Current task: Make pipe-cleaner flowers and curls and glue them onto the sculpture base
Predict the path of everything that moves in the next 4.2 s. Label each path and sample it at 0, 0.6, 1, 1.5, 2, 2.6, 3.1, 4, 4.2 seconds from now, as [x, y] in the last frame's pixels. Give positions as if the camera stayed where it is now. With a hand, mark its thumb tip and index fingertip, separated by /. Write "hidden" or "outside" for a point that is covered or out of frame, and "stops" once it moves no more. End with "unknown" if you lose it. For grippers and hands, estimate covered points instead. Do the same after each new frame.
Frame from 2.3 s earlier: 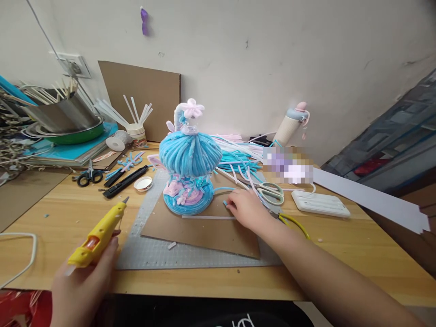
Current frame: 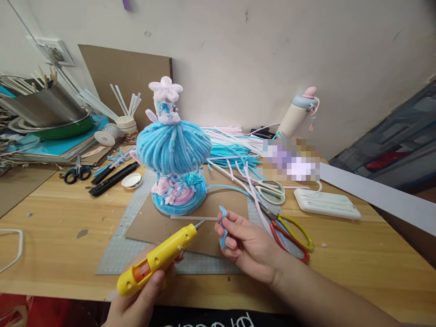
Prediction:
yellow hot glue gun: [158, 261] [149, 241] [160, 237] [162, 244] [176, 254] [168, 254] [102, 219] [94, 232] [94, 232]
short wavy blue pipe cleaner: [223, 226] [218, 231] [204, 252] [199, 256] [199, 258] [199, 252] [205, 260] [202, 268] [201, 266]
left hand: [159, 267]/[171, 256] [180, 249]/[175, 234] [193, 251]/[186, 239] [194, 258]/[190, 247] [199, 258]/[196, 252] [186, 258]/[187, 250] [103, 223]/[94, 224] [205, 270]/[196, 279] [205, 268]/[197, 277]
right hand: [222, 220]/[220, 220] [221, 232]/[225, 225] [214, 255]/[219, 259] [207, 253]/[207, 258] [212, 253]/[210, 257] [211, 250]/[212, 254] [216, 257]/[209, 260] [214, 246]/[217, 252] [208, 274]/[208, 266]

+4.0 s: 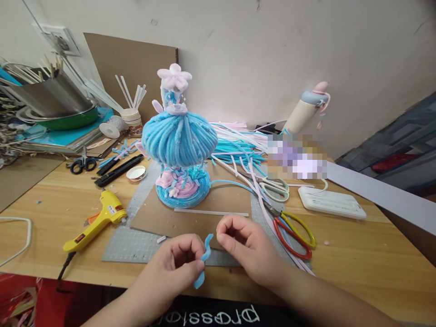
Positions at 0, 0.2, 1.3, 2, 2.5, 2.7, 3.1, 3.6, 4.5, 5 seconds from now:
short wavy blue pipe cleaner: [205, 258] [205, 256] [206, 255] [212, 249] [213, 252] [217, 255] [217, 254] [216, 249] [215, 246] [206, 239]
left hand: [209, 261]/[199, 268] [209, 259]/[200, 267] [208, 251]/[209, 257] [210, 248]/[208, 254] [210, 250]/[206, 260] [208, 253]/[204, 264] [199, 237]/[198, 234] [212, 245]/[212, 254] [194, 230]/[194, 235] [210, 235]/[202, 247]
right hand: [217, 238]/[221, 244] [212, 264]/[212, 257] [214, 239]/[218, 244] [212, 238]/[215, 243] [214, 241]/[215, 251] [217, 235]/[220, 247] [221, 237]/[220, 245] [213, 241]/[219, 245] [213, 245]/[217, 262] [207, 246]/[212, 259]

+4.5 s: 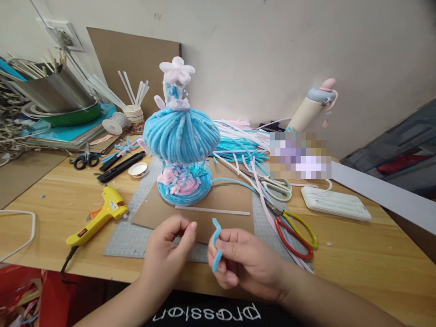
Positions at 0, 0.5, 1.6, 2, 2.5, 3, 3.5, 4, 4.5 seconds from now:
short wavy blue pipe cleaner: [216, 244] [206, 236] [209, 237] [211, 248] [211, 230] [214, 238] [218, 243] [219, 254] [236, 271]
left hand: [195, 227]/[194, 232] [211, 233]/[203, 244] [206, 240]/[208, 243] [194, 231]/[195, 237] [210, 235]/[209, 238] [210, 243]/[214, 250] [219, 245]/[217, 252] [218, 254]/[213, 259] [199, 237]/[197, 244]
right hand: [214, 243]/[218, 260] [208, 244]/[213, 257] [209, 246]/[217, 255] [210, 258]/[218, 263] [212, 239]/[217, 251] [213, 237]/[216, 237] [217, 231]/[220, 236] [220, 258]/[222, 266] [236, 266]/[238, 274]

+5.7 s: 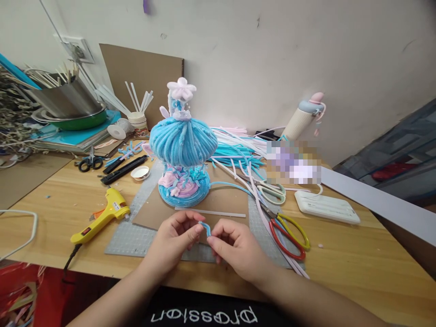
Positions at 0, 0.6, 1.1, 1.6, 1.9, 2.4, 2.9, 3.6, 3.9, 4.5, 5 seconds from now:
short wavy blue pipe cleaner: [207, 231] [206, 226] [204, 226] [206, 220] [204, 220] [203, 223] [206, 217] [209, 225] [206, 231] [195, 194] [194, 188]
left hand: [204, 225]/[204, 222] [204, 217]/[200, 214] [204, 219]/[199, 218] [205, 220]/[205, 220] [206, 222]/[204, 220] [198, 210]/[202, 209] [201, 209]/[200, 200] [204, 220]/[201, 219] [203, 228]/[202, 228] [96, 217]/[95, 211] [102, 219]/[101, 216]
right hand: [207, 239]/[213, 246] [212, 230]/[210, 235] [211, 229]/[209, 237] [212, 226]/[213, 231] [210, 231]/[212, 238] [211, 230]/[212, 237] [210, 227]/[209, 236] [209, 235]/[211, 241] [205, 240]/[208, 244] [195, 199]/[196, 204] [194, 191]/[195, 194]

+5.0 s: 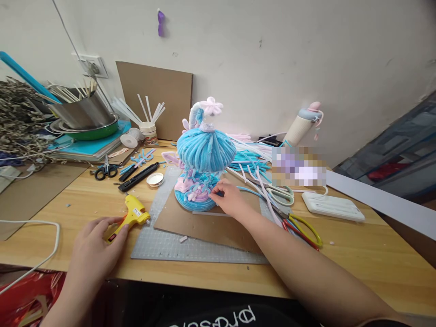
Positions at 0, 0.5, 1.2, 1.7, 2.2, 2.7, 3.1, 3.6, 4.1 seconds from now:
yellow hot glue gun: [132, 214] [132, 215] [133, 216] [134, 215] [135, 215] [166, 228] [180, 250] [181, 255] [182, 256]
short wavy blue pipe cleaner: [211, 192] [207, 202] [220, 184] [216, 182] [216, 181] [228, 206] [233, 228] [235, 233] [235, 233]
left hand: [127, 224]/[124, 221] [134, 226]/[119, 217] [137, 225]/[120, 215] [138, 224]/[122, 215] [140, 220]/[123, 220] [166, 253]/[165, 245] [175, 257]/[187, 252] [178, 264]/[185, 254] [181, 262]/[184, 257]
right hand: [211, 194]/[212, 197] [207, 203]/[208, 208] [221, 185]/[221, 187] [216, 182]/[216, 184] [216, 183]/[217, 186] [225, 202]/[227, 208] [232, 225]/[225, 229] [235, 231]/[231, 234] [236, 230]/[231, 233]

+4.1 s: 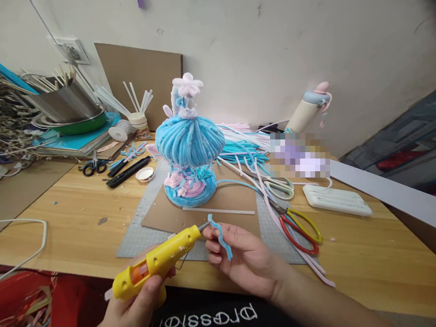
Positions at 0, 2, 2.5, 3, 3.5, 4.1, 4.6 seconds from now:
yellow hot glue gun: [157, 263] [103, 207] [108, 205] stops
short wavy blue pipe cleaner: [220, 236] [209, 175] [206, 177] [205, 178] [210, 175] [205, 177] [205, 177]
left hand: [159, 268]/[166, 260] [106, 216]/[102, 209] stops
right hand: [221, 233]/[215, 236] [211, 173]/[212, 177] [210, 176]/[209, 181] [208, 178]/[208, 183] [216, 173]/[214, 176] [208, 178]/[208, 178] [208, 177]/[208, 176]

